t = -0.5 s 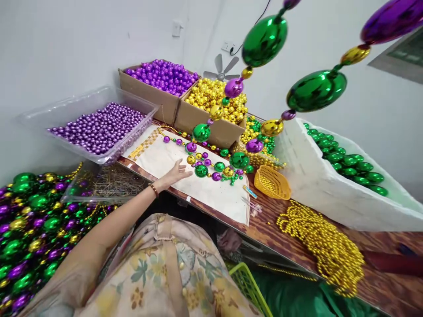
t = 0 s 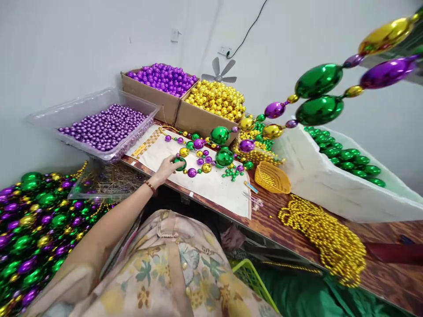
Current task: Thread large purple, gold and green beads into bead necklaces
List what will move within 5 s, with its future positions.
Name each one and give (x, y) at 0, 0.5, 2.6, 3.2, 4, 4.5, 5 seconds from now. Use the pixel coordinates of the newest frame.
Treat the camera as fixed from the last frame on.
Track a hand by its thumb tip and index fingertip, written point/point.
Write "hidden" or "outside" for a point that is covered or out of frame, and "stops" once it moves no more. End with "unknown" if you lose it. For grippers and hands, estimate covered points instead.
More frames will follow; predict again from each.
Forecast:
purple, gold and green bead necklace: (254, 132) (215, 149) outside hidden hidden hidden hidden
left hand: (186, 163)/(183, 162) (130, 161)/(125, 154) outside (180, 144)/(179, 143) (209, 152)/(205, 156) (244, 204)/(244, 207) (304, 282)/(303, 290)

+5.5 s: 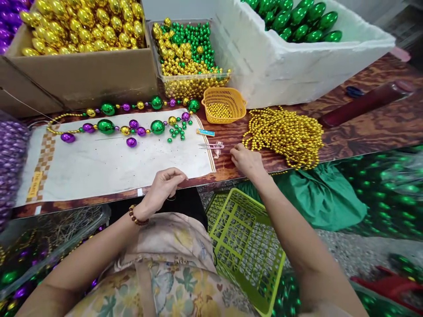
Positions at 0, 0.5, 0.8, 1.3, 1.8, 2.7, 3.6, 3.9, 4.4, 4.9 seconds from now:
long strand of small gold beads: (286, 137) (281, 135) (278, 136) (271, 136) (277, 135) (277, 137) (276, 138) (276, 138) (271, 137) (275, 138)
left hand: (187, 175)/(185, 181) (187, 164)/(186, 168) (199, 157)/(198, 162) (190, 151)/(191, 153) (195, 155)/(196, 161) (203, 166)/(202, 170) (200, 159)/(202, 166) (194, 159)/(195, 166) (197, 154)/(197, 162) (200, 160)/(195, 168)
right hand: (233, 155)/(231, 155) (238, 153)/(237, 157) (211, 162)/(211, 163) (190, 174)/(190, 176) (190, 175)/(190, 177) (209, 174)/(207, 177) (201, 166)/(194, 155) (206, 159)/(200, 160) (198, 155)/(199, 158) (217, 140)/(220, 147)

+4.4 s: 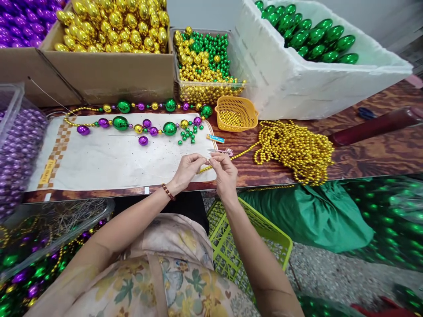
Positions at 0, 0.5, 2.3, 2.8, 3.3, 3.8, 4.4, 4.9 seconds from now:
long strand of small gold beads: (292, 150) (295, 151) (304, 150) (301, 131) (281, 152) (268, 156) (162, 167) (143, 189)
left hand: (210, 158)/(208, 166) (214, 165)/(206, 172) (170, 164)/(159, 174) (122, 144)/(124, 152) (72, 157)/(74, 159) unknown
right hand: (210, 159)/(210, 163) (230, 146)/(232, 154) (274, 137)/(269, 141) unknown

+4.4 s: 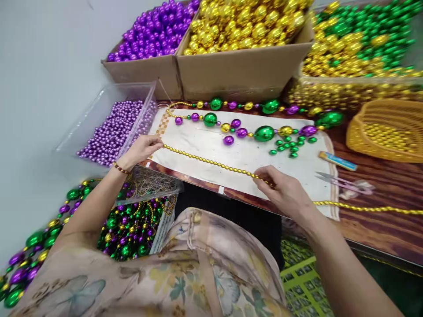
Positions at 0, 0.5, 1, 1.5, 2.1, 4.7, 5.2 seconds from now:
long strand of small gold beads: (254, 176) (210, 185) (198, 173) (238, 173) (253, 168) hidden outside
short strand of small gold beads: hidden hidden hidden hidden hidden (156, 111) (165, 118)
left hand: (163, 146)/(162, 150) (149, 164)/(151, 166) (148, 166)/(149, 168) (148, 167)/(146, 168) (151, 158)/(150, 159) (166, 139)/(166, 143) (153, 126)/(152, 130)
right hand: (253, 180)/(252, 177) (222, 190)/(220, 190) (221, 191)/(221, 189) (224, 191)/(222, 191) (235, 188)/(231, 189) unknown

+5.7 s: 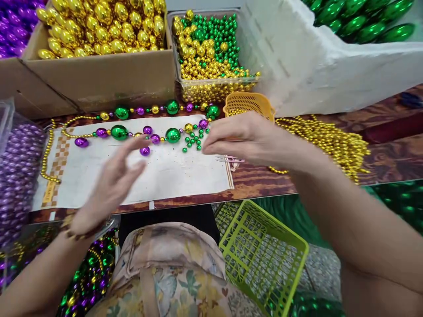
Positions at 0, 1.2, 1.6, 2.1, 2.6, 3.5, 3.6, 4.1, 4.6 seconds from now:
pink thread snips: (231, 160) hidden (269, 167) (253, 166) (187, 171) (217, 158) (218, 160) stops
thin beading thread: (198, 151) (170, 171) (203, 169) (195, 166) (166, 168) (172, 169) (172, 168) (151, 173) (137, 178)
left hand: (146, 164)/(148, 140) (165, 166)/(165, 170) (165, 164)/(164, 168) (165, 164)/(164, 168) (152, 168)/(154, 167) (150, 170)/(150, 171) (149, 170)/(148, 170) (133, 173)/(134, 175) (137, 178)/(138, 178)

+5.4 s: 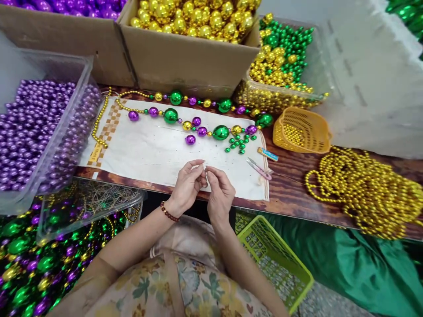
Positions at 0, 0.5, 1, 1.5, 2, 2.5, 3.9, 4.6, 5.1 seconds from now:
long beading needle: (172, 129) (172, 129) (176, 129) (179, 128) (212, 142) (233, 164) (231, 169) (232, 168) (226, 168)
thin beading thread: (206, 172) (233, 171) (260, 182) (236, 180) (242, 168) (242, 164) (238, 168) (240, 167) (289, 187)
left hand: (207, 165)/(203, 163) (238, 169)/(229, 166) (193, 126)/(195, 128) (179, 129)/(180, 131) (211, 145)/(216, 142) (237, 167)/(235, 165) (233, 169)/(238, 168) (229, 170)/(241, 170) (223, 167)/(232, 163)
right hand: (209, 172)/(206, 169) (237, 170)/(232, 173) (264, 180)/(260, 182) (238, 179)/(234, 183) (243, 171)/(241, 174) (242, 167)/(241, 170) (239, 168)/(237, 172) (239, 168)/(237, 171) (318, 198)/(309, 198)

